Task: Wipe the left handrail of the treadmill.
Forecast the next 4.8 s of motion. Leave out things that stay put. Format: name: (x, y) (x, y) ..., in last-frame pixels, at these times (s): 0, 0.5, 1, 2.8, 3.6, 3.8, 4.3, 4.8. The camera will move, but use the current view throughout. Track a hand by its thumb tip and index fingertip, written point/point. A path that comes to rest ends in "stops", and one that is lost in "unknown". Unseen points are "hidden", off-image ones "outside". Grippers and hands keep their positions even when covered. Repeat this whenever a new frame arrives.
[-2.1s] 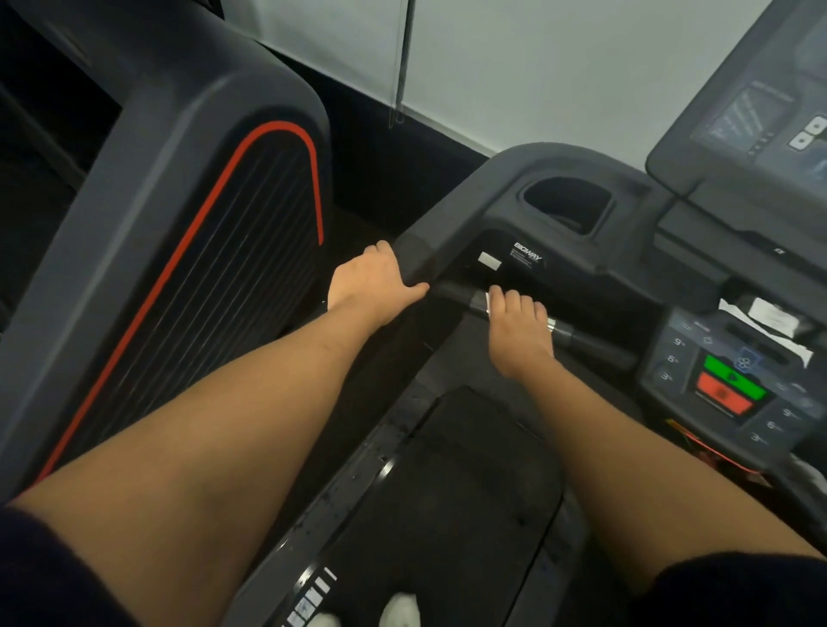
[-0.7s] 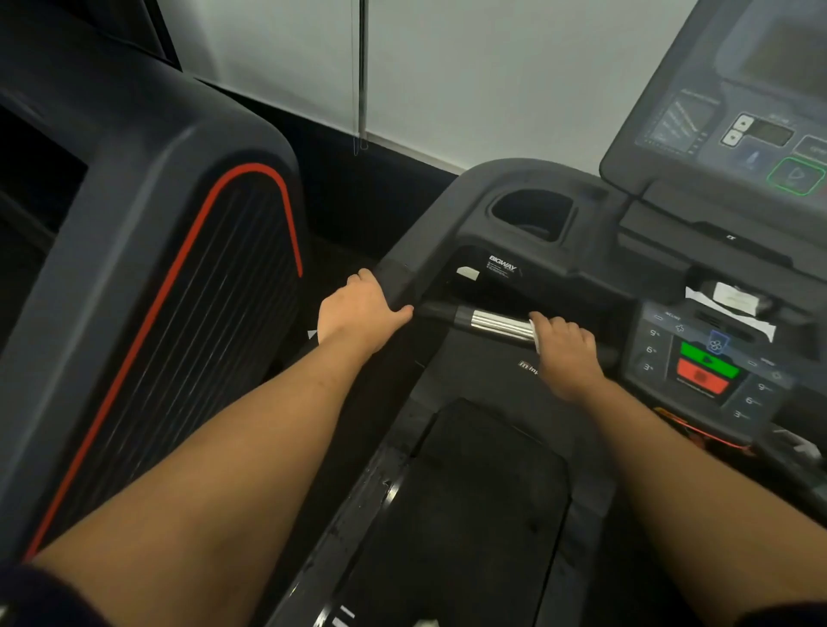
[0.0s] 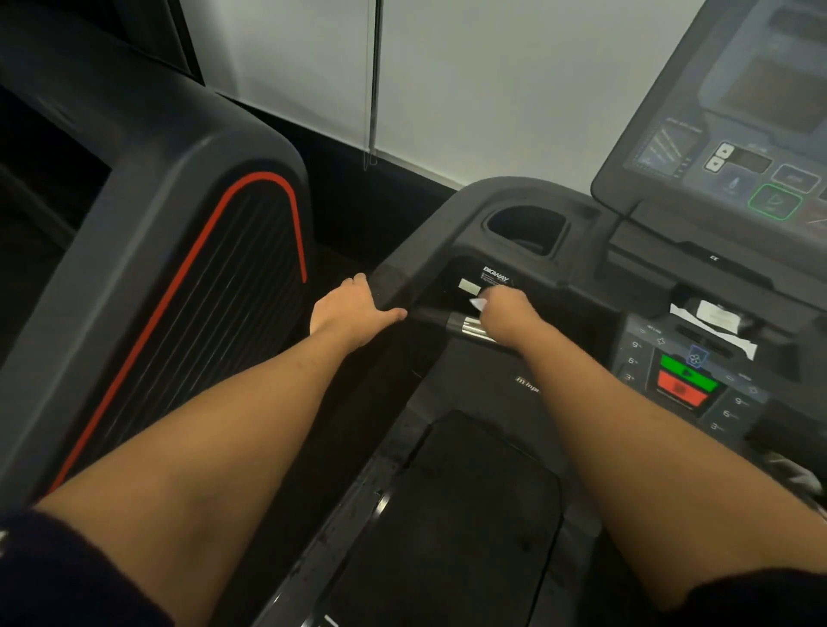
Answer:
white wipe: (478, 304) (376, 287) (377, 277) (377, 274) (345, 298) (356, 288) (348, 295) (355, 289)
left hand: (405, 308)/(364, 280) (363, 362)/(329, 300) (363, 362)/(329, 301) (363, 364)/(325, 332) (363, 364)/(323, 327) (363, 364)/(325, 330) (362, 361)/(321, 325) (354, 376)/(318, 335)
right hand: (490, 312)/(486, 309) (396, 278)/(404, 251) (392, 295)/(380, 262) (381, 288)/(389, 276) (357, 305)/(351, 294) (365, 295)/(354, 288) (358, 302)/(348, 292) (347, 303)/(357, 292)

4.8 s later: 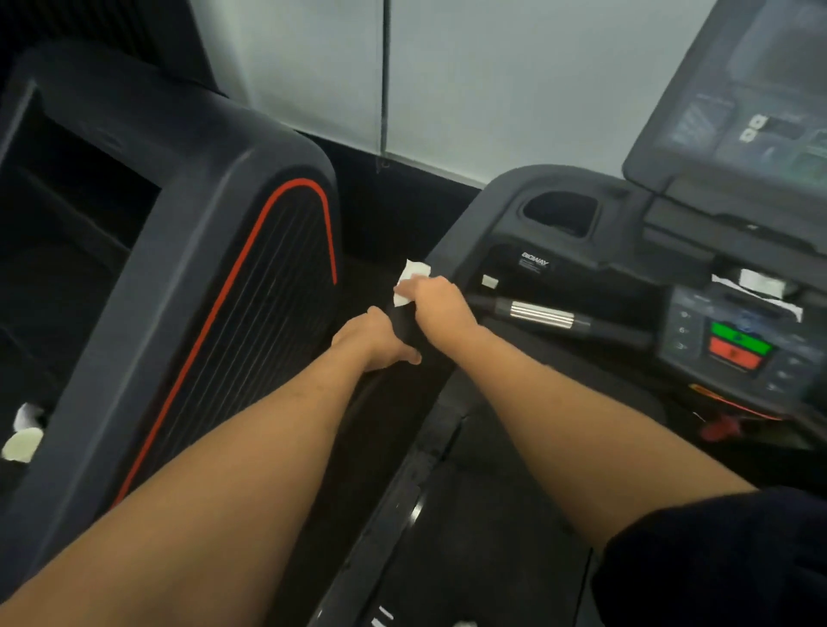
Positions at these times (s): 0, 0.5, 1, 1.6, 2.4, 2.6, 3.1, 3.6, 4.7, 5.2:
white wipe: (411, 279) (421, 275) (420, 282) (428, 293) (419, 275) (420, 272) (416, 269) (408, 284) (382, 311) (363, 333)
left hand: (419, 360)/(378, 325) (417, 360)/(380, 328) (417, 359)/(383, 331) (419, 358)/(385, 334) (421, 352)/(381, 326) (419, 349)/(379, 320) (419, 353)/(380, 327) (417, 350)/(381, 326) (384, 403)/(355, 373) (371, 410)/(345, 394)
right hand: (406, 292)/(411, 283) (429, 290)/(416, 277) (438, 294)/(433, 276) (438, 305)/(433, 287) (442, 279)/(434, 274) (447, 274)/(437, 267) (443, 277)/(430, 265) (428, 291)/(419, 277) (397, 310)/(392, 298) (376, 336)/(378, 321)

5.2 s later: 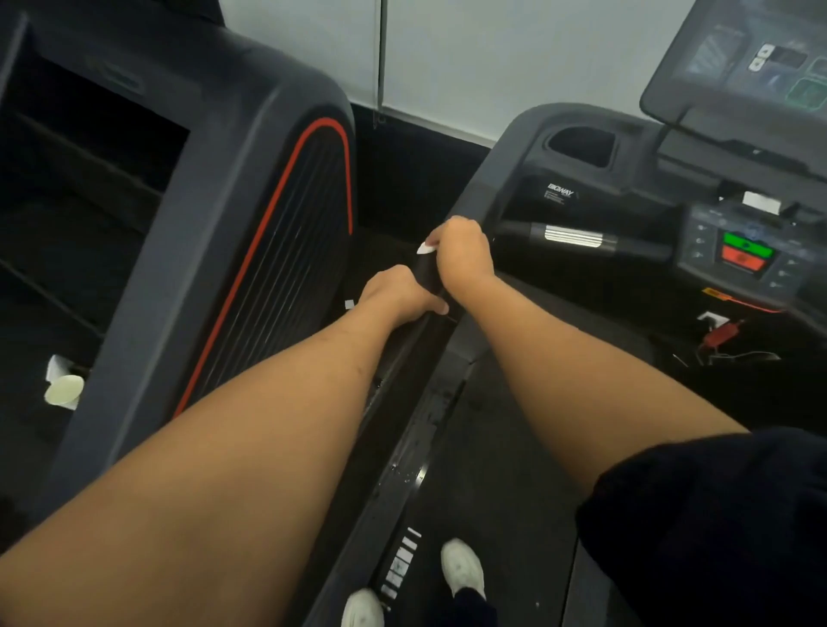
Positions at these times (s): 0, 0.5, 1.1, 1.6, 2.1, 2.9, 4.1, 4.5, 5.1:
white wipe: (425, 248) (414, 262) (416, 254) (421, 253) (419, 259) (429, 259) (425, 256) (424, 262) (419, 282)
left hand: (447, 308)/(420, 297) (444, 304)/(419, 297) (444, 305)/(415, 293) (448, 307)/(416, 292) (447, 303)/(415, 290) (445, 314)/(417, 301) (444, 314)/(415, 307) (442, 316)/(416, 308) (428, 314)/(402, 292)
right hand: (439, 249)/(438, 238) (426, 282)/(419, 257) (424, 245)/(422, 236) (430, 260)/(425, 245) (428, 284)/(421, 259) (449, 267)/(433, 261) (441, 253)/(429, 246) (440, 268)/(431, 254) (438, 292)/(422, 282)

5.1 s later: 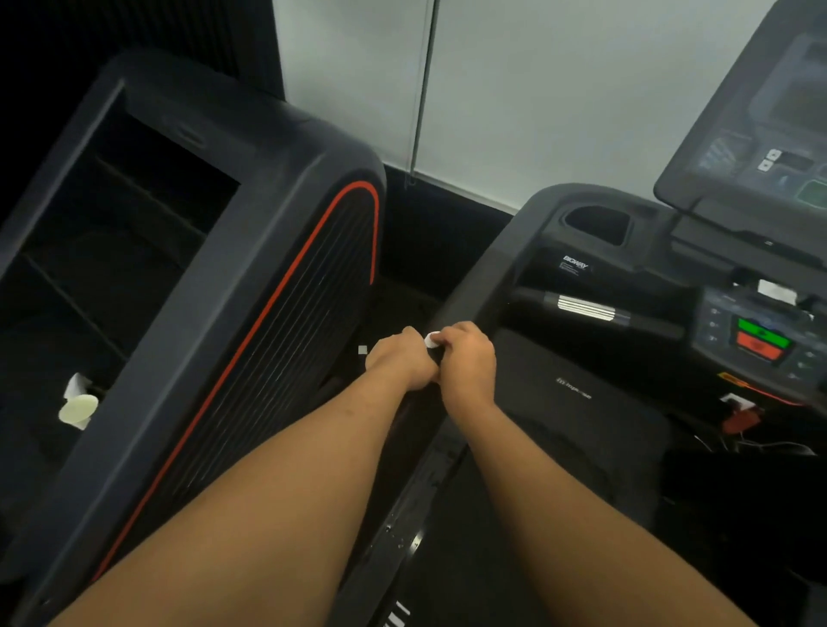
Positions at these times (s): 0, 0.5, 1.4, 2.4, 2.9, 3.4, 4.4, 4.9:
white wipe: (432, 340) (429, 334) (423, 327) (422, 336) (444, 331) (452, 342) (418, 352) (415, 345)
left hand: (438, 372)/(414, 348) (441, 368)/(415, 344) (439, 390)/(413, 375) (442, 393)/(413, 374) (443, 394)/(408, 364) (451, 399)/(409, 363) (434, 396)/(405, 384) (430, 418)/(398, 390)
right hand: (450, 351)/(435, 340) (451, 330)/(434, 327) (440, 325)/(429, 319) (434, 347)/(425, 335) (462, 323)/(444, 329) (471, 351)/(455, 333) (437, 358)/(423, 346) (425, 348)/(419, 333)

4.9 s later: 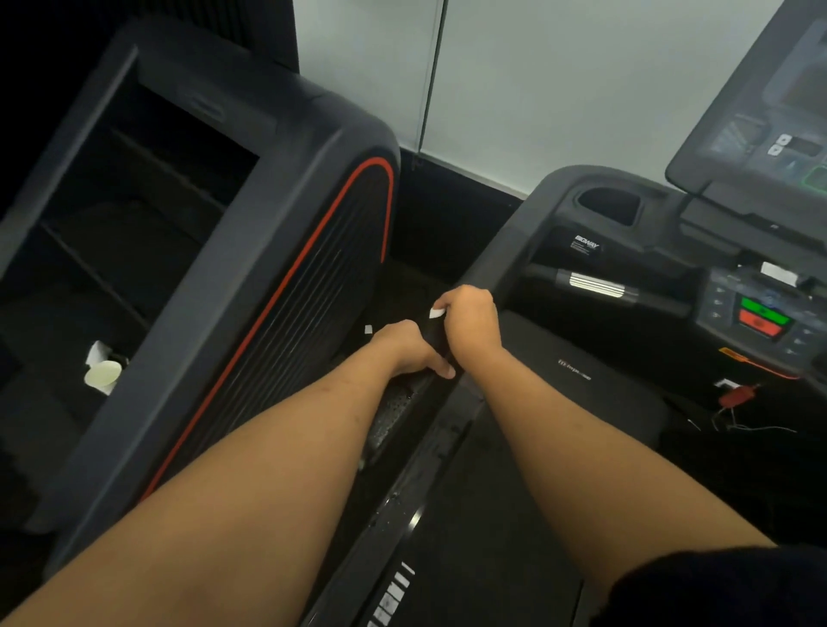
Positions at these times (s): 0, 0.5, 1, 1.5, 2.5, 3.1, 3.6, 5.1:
white wipe: (437, 313) (424, 324) (427, 320) (416, 329) (427, 322) (421, 333) (431, 333) (432, 346)
left hand: (455, 378)/(422, 353) (452, 373)/(425, 356) (420, 431)/(375, 381) (429, 437)/(383, 388) (439, 386)/(413, 363) (432, 385)/(414, 367) (436, 386)/(416, 372) (430, 382)/(409, 364)
right hand: (446, 316)/(441, 302) (434, 345)/(428, 326) (441, 320)/(431, 309) (435, 328)/(425, 318) (447, 324)/(428, 320) (438, 346)/(426, 334) (445, 335)/(430, 334) (441, 363)/(433, 342)

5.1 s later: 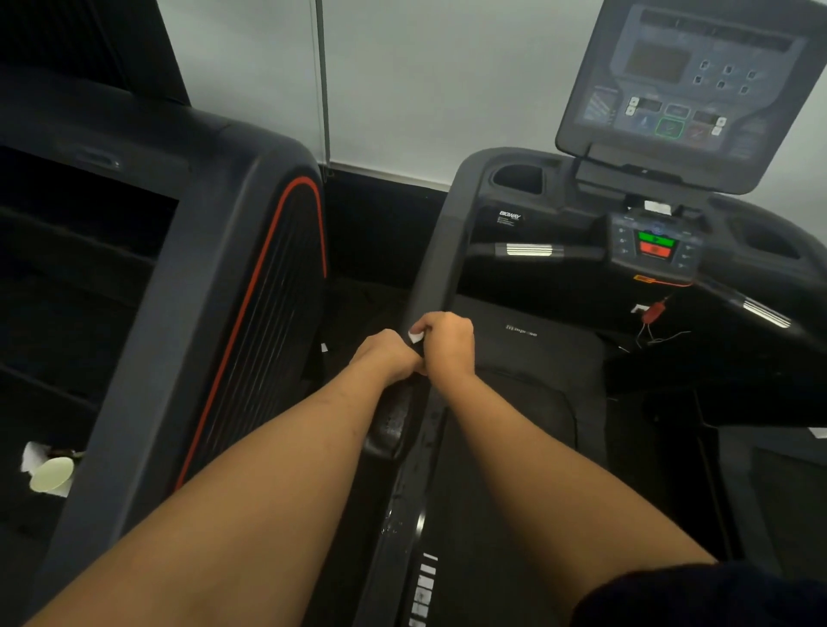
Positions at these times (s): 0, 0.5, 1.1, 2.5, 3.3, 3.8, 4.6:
white wipe: (416, 336) (416, 336) (416, 347) (405, 367) (402, 371) (392, 360) (383, 358)
left hand: (426, 367)/(402, 357) (430, 371)/(403, 360) (428, 373)/(402, 363) (423, 407)/(395, 385) (418, 396)/(392, 380) (422, 402)/(403, 389) (432, 409)/(397, 397)
right hand: (429, 349)/(416, 333) (433, 344)/(419, 332) (433, 359)/(418, 349) (416, 380)/(406, 365) (408, 381)/(397, 365) (407, 368)/(393, 357) (399, 360)/(393, 340)

